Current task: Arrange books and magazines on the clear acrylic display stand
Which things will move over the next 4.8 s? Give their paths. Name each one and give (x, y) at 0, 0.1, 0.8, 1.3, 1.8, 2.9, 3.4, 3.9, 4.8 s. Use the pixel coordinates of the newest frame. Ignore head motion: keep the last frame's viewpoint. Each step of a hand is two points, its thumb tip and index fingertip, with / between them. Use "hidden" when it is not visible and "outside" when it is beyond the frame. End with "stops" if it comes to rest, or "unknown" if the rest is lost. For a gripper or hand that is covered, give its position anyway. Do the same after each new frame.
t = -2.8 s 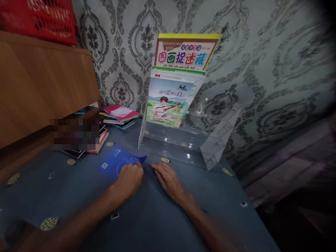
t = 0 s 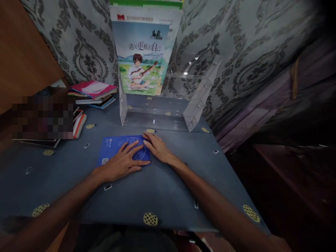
blue notice booklet: (124, 151) (124, 151) (124, 151) (123, 152) (125, 152) (121, 139) (125, 167) (127, 166) (127, 164)
left hand: (140, 168)/(150, 163) (138, 170)/(147, 164) (99, 139)/(102, 130) (101, 143)/(105, 133) (120, 167)/(124, 151) (112, 134)/(108, 120) (109, 161)/(110, 153) (110, 163)/(108, 154) (142, 202)/(155, 190)
right hand: (143, 142)/(141, 132) (141, 145)/(141, 133) (111, 157)/(107, 150) (113, 179)/(102, 178) (144, 164)/(136, 160) (167, 145)/(162, 138) (112, 170)/(108, 153) (121, 148)/(123, 137) (131, 142)/(127, 137)

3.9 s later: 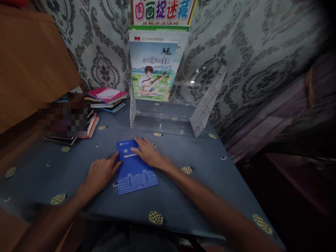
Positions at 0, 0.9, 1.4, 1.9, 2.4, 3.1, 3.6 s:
left hand: (119, 162)/(117, 153) (148, 200)/(161, 190) (117, 146)/(124, 138) (119, 146)/(124, 139) (120, 146)/(125, 140) (112, 142)/(108, 135) (126, 151)/(129, 148)
right hand: (129, 149)/(132, 139) (139, 143)/(135, 138) (130, 157)/(123, 154) (125, 205)/(112, 201) (160, 201)/(148, 189) (143, 179)/(137, 170) (147, 156)/(148, 141)

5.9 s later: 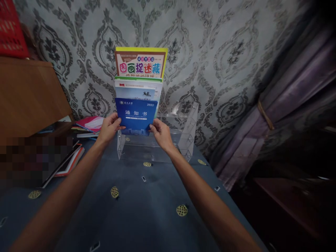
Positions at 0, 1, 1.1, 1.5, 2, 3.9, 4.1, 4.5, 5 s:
blue notice booklet: (135, 117) (134, 123) (134, 123) (134, 123) (133, 125) stops
red and black folk culture book: hidden hidden hidden hidden hidden (56, 167) (108, 186) (111, 185) (128, 199)
left hand: (123, 118)/(124, 117) (118, 124)/(118, 123) (118, 125)/(118, 123) (118, 127)/(118, 124) (118, 130)/(117, 128) (78, 168)/(81, 160) (116, 168)/(118, 164) (107, 176)/(105, 170) (107, 188)/(105, 185)
right hand: (150, 125)/(147, 127) (150, 129)/(149, 130) (150, 130)/(149, 130) (150, 129)/(151, 131) (149, 130)/(151, 133) unknown

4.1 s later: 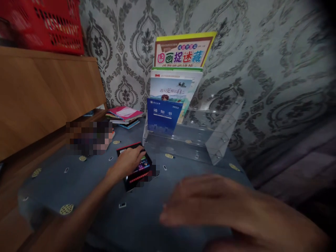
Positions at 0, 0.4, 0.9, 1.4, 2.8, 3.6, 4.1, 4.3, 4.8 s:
red and black folk culture book: (134, 165) (135, 166) (150, 181) stops
left hand: (142, 152)/(143, 150) (133, 158)/(131, 153) (133, 167)/(130, 165) (136, 171)/(145, 164) (131, 159)/(134, 152) (131, 155)/(134, 152) (133, 158)/(135, 155) (132, 158)/(134, 155) (156, 177)/(162, 172)
right hand: outside/(167, 221) (152, 185)/(146, 180) (137, 194)/(137, 181) (139, 185)/(143, 167) (150, 181)/(147, 171) (129, 199)/(115, 199) (139, 187)/(133, 177) (155, 173)/(149, 165) (179, 153)/(167, 152)

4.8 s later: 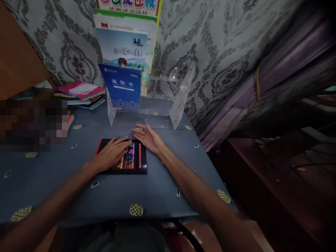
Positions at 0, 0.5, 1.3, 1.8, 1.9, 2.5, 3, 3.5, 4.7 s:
red and black folk culture book: (120, 156) (120, 156) (119, 156) (120, 158) (119, 156) (125, 140) (112, 155) (115, 159) (116, 158)
left hand: (127, 150)/(133, 144) (136, 167)/(148, 166) (134, 179)/(147, 179) (128, 176)/(131, 163) (126, 172)/(132, 163) (114, 143)/(117, 146) (96, 138)/(99, 142) (102, 148)/(104, 140) (102, 148)/(103, 141)
right hand: (146, 123)/(135, 125) (146, 123)/(136, 126) (132, 140)/(124, 143) (130, 139)/(123, 143) (129, 139)/(123, 144) (134, 139)/(132, 137) (129, 142)/(129, 142) (123, 144)/(120, 144) (129, 137)/(129, 133)

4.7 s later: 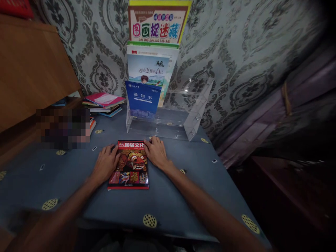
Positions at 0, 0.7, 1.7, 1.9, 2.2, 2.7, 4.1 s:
left hand: (119, 153)/(120, 146) (119, 153)/(120, 146) (125, 152)/(126, 145) (143, 156)/(145, 146) (144, 160)/(148, 149) (145, 194)/(156, 175) (124, 142)/(132, 143)
right hand: (144, 145)/(144, 141) (128, 157)/(127, 145) (144, 144)/(139, 138) (147, 141)/(142, 134) (146, 140)/(141, 134) (146, 141)/(140, 137) (124, 169)/(124, 153)

